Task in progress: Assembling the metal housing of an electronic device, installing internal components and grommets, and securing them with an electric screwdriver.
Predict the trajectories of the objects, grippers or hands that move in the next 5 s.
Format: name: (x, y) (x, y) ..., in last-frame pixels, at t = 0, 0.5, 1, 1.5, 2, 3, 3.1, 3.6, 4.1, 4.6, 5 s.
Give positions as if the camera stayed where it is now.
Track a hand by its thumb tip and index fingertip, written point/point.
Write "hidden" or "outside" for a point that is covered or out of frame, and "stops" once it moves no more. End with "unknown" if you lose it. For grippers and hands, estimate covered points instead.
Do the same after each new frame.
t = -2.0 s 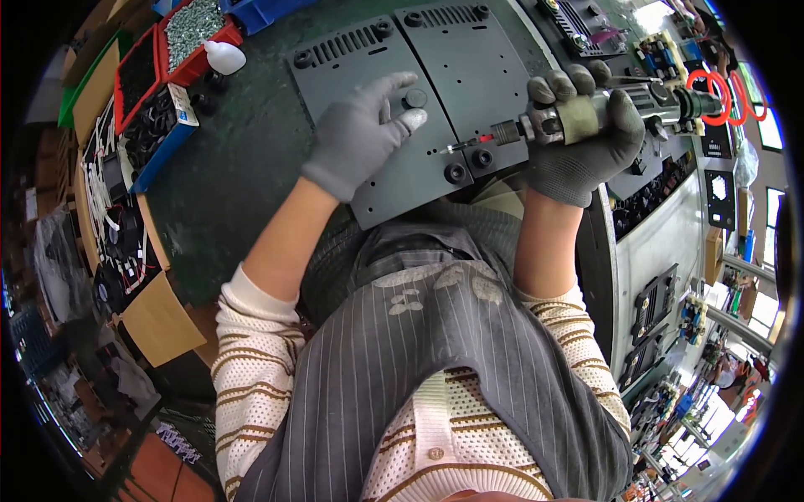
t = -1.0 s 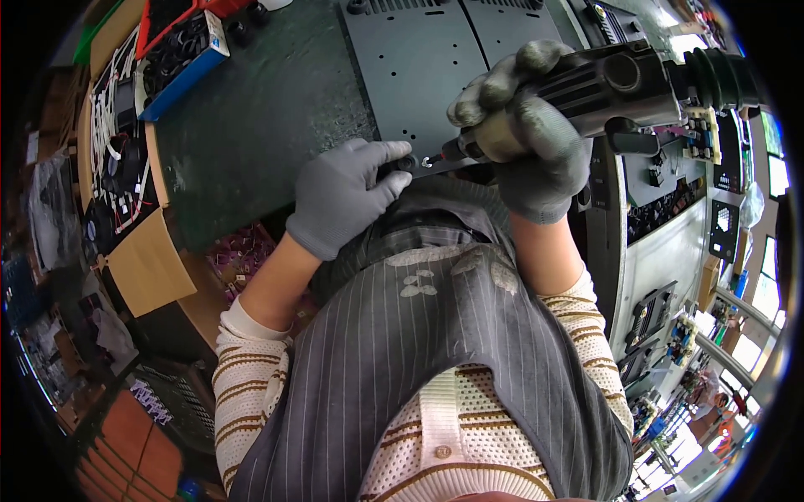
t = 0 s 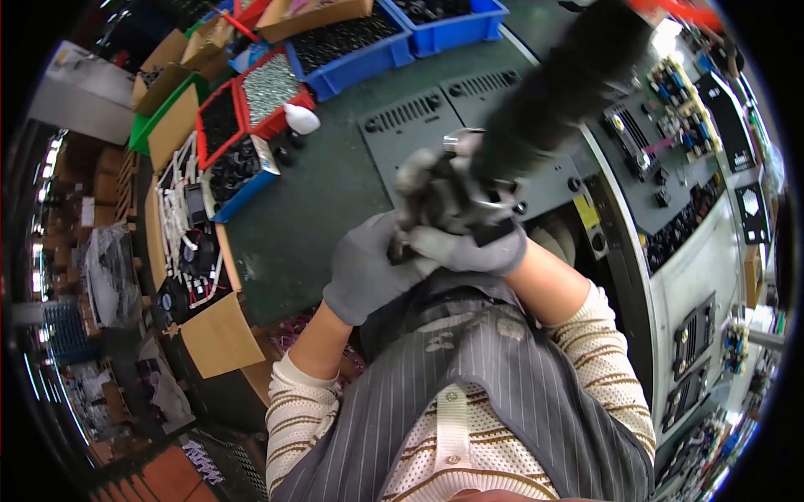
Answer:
pneumatic screwdriver with orange hose: (484, 176) (462, 225) (433, 203) (434, 202) (433, 202) (430, 195) (431, 195) (438, 201) (491, 253) (540, 295) (547, 300)
small black screw: hidden hidden hidden hidden hidden hidden hidden hidden hidden (482, 197) (502, 201)
left hand: (435, 259)/(415, 230) (397, 200)/(396, 180) (287, 63)/(279, 56) (234, 106)/(230, 96) (227, 130)/(224, 128) (229, 131)/(224, 132) (228, 130)/(223, 132) (185, 123)/(187, 123) (345, 175)/(373, 173) (464, 170)/(484, 191) (498, 177)/(507, 199)
right hand: (421, 245)/(404, 178) (471, 205)/(444, 194) (428, 224)/(429, 211) (432, 226)/(434, 214) (431, 225)/(433, 213) (430, 221)/(432, 210) (430, 221)/(432, 209) (434, 222)/(434, 211) (509, 304)/(477, 256) (546, 350)/(530, 301) (553, 349)/(537, 304)

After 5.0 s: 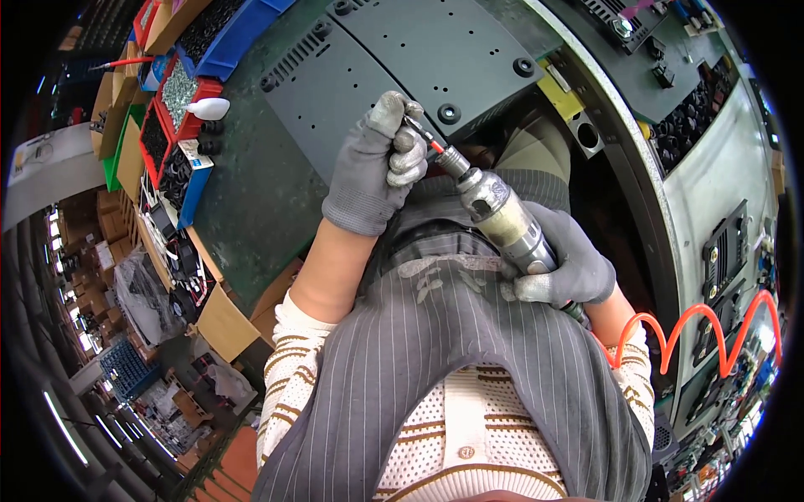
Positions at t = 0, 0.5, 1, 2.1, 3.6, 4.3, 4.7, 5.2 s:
pneumatic screwdriver with orange hose: (509, 226) (514, 224) (528, 222) (528, 216) (473, 186) (526, 205) (477, 202) (461, 199)
dark L-shaped metal housing: (333, 103) (333, 103) (333, 103) (333, 103) (346, 117) (294, 94) (311, 98) (319, 96)
round black rubber foot: (350, 198) (350, 198) (350, 198) (350, 198) (361, 198) (333, 76) (339, 71) (341, 70)
small black screw: (406, 118) (416, 127) (469, 142) (464, 139) (389, 92) (419, 82) (351, 108) (351, 106)
left hand: (388, 92)/(413, 113) (405, 102)/(419, 112) (321, 107)/(317, 77) (304, 96)/(320, 79) (387, 223)/(373, 227) (346, 133)/(304, 133) (354, 129)/(311, 131) (351, 130)/(320, 126)
right hand: (519, 292)/(500, 231) (530, 296)/(503, 243) (526, 271)/(523, 229) (524, 262)/(523, 218) (495, 244)/(472, 190) (560, 274)/(514, 209) (503, 270)/(472, 204) (497, 264)/(471, 201)

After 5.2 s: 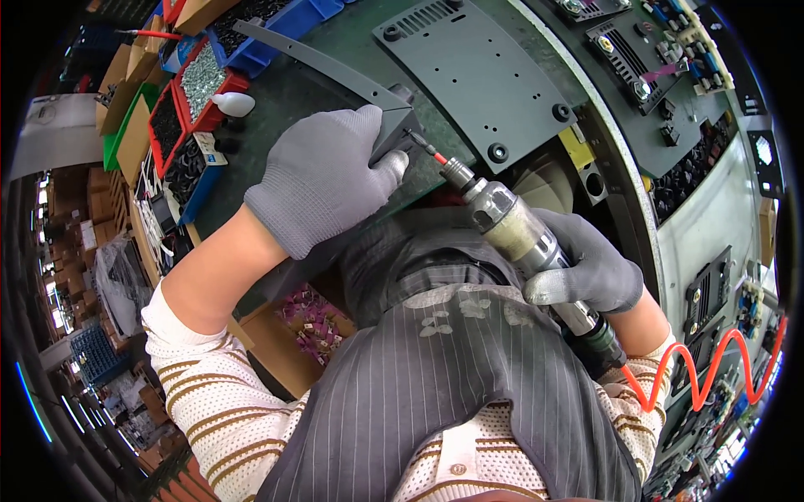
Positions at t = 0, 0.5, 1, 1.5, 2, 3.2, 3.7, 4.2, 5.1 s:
pneumatic screwdriver with orange hose: (528, 245) (545, 237) (654, 267) (635, 182) stops
dark L-shaped metal housing: (377, 115) (377, 107) (387, 150) (359, 142) (341, 143) (368, 106) (374, 102) stops
dark L-shaped metal housing: (477, 78) (477, 78) (477, 78) (477, 78) (493, 88) (498, 34) stops
round black rubber foot: (401, 94) (399, 88) (382, 93) (361, 100) hidden hidden hidden hidden hidden
left hand: (400, 155)/(365, 145) (403, 148)/(372, 132) (391, 150)/(379, 141) (291, 326)/(301, 240) (269, 245)/(242, 211) (361, 221)/(347, 202) (508, 244)/(518, 231) (529, 213)/(555, 190) (503, 236)/(519, 199)
right hand: (531, 299)/(502, 239) (537, 301)/(524, 238) (639, 242)/(628, 245) (582, 206)/(558, 204) (492, 196)/(487, 201) (739, 192)/(745, 165) (639, 108)/(651, 103) (540, 209)/(551, 179) (581, 141)/(600, 95)

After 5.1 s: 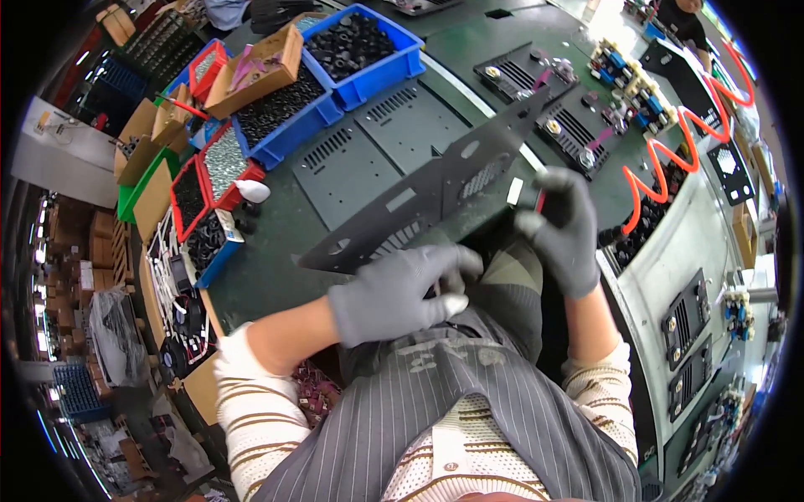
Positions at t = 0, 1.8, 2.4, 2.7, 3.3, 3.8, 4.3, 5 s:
red and black power switch: (541, 201) (433, 109) (484, 98) (504, 95) stops
red and black power switch: hidden hidden hidden (471, 203) (405, 196) (439, 192) (433, 165) (433, 165)
left hand: (462, 300)/(473, 272) (432, 195)/(502, 126) (421, 206)/(430, 197) (366, 178)/(374, 165) (407, 233)/(357, 200) (432, 210)/(412, 179) (307, 177)/(318, 174) (355, 254)/(353, 229)
right hand: (523, 220)/(535, 179) (429, 167)/(451, 85) (459, 237)/(455, 130) (455, 234)/(460, 177) (423, 193)/(409, 221) (446, 192)/(452, 142) (417, 133)/(442, 99) (533, 77)/(514, 60)

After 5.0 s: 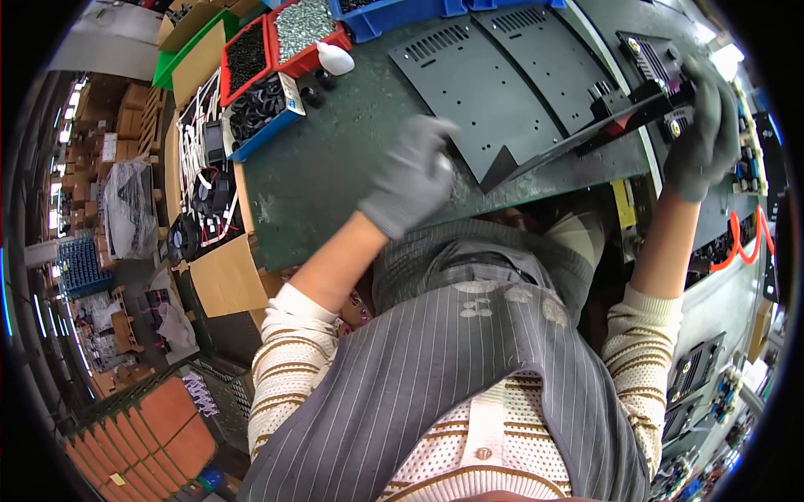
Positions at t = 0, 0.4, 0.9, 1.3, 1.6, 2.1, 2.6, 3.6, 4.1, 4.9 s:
black plastic cable gland: (324, 79) (360, 128) (410, 202) (429, 205) (436, 209) (434, 211) (529, 249) (676, 137) stops
black plastic cable gland: (312, 97) (332, 146) (366, 225) (406, 203) (413, 207) (414, 210) (514, 248) hidden hidden hidden
black plastic hex nut: hidden hidden hidden hidden hidden (365, 65) (481, 76) (591, 42) (671, 106) (671, 96)
left hand: (445, 159)/(452, 131) (342, 78)/(317, 69) (406, 198)/(422, 178) (231, 95)/(229, 72) (279, 84)/(274, 77) (375, 64)/(371, 56) (374, 39)/(384, 29) (583, 45)/(585, 38) (667, 114)/(663, 117) (680, 62)/(679, 91)
right hand: (712, 87)/(696, 57) (592, 305)/(582, 247) (419, 219)/(410, 178) (433, 217)/(421, 191) (434, 220)/(420, 194) (436, 226)/(422, 202) (523, 269)/(518, 246) (658, 141)/(689, 127) (668, 140)/(687, 134) (660, 139)/(681, 128)

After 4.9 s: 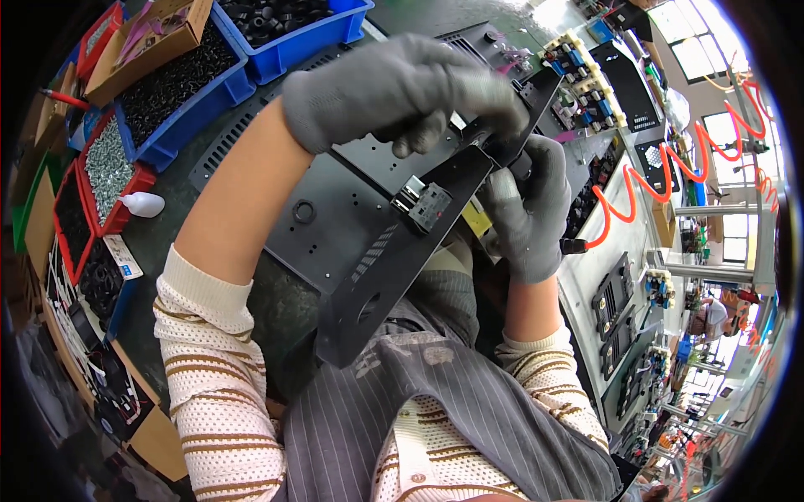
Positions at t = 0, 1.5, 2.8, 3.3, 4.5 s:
black plastic cable gland: hidden hidden (431, 239) (426, 242) (444, 273)
black plastic hex nut: (498, 141) (520, 139) stops
black plastic hex nut: (304, 211) (304, 211) (318, 212) hidden (416, 259)
left hand: (507, 94)/(507, 113) (466, 78)/(463, 87) (328, 203)/(326, 188) (309, 182)/(305, 172) (405, 273)/(422, 216)
right hand: (492, 169)/(514, 143) (490, 167)/(497, 147) (422, 277)/(462, 238) (421, 276)/(456, 235) (407, 292)/(445, 231)

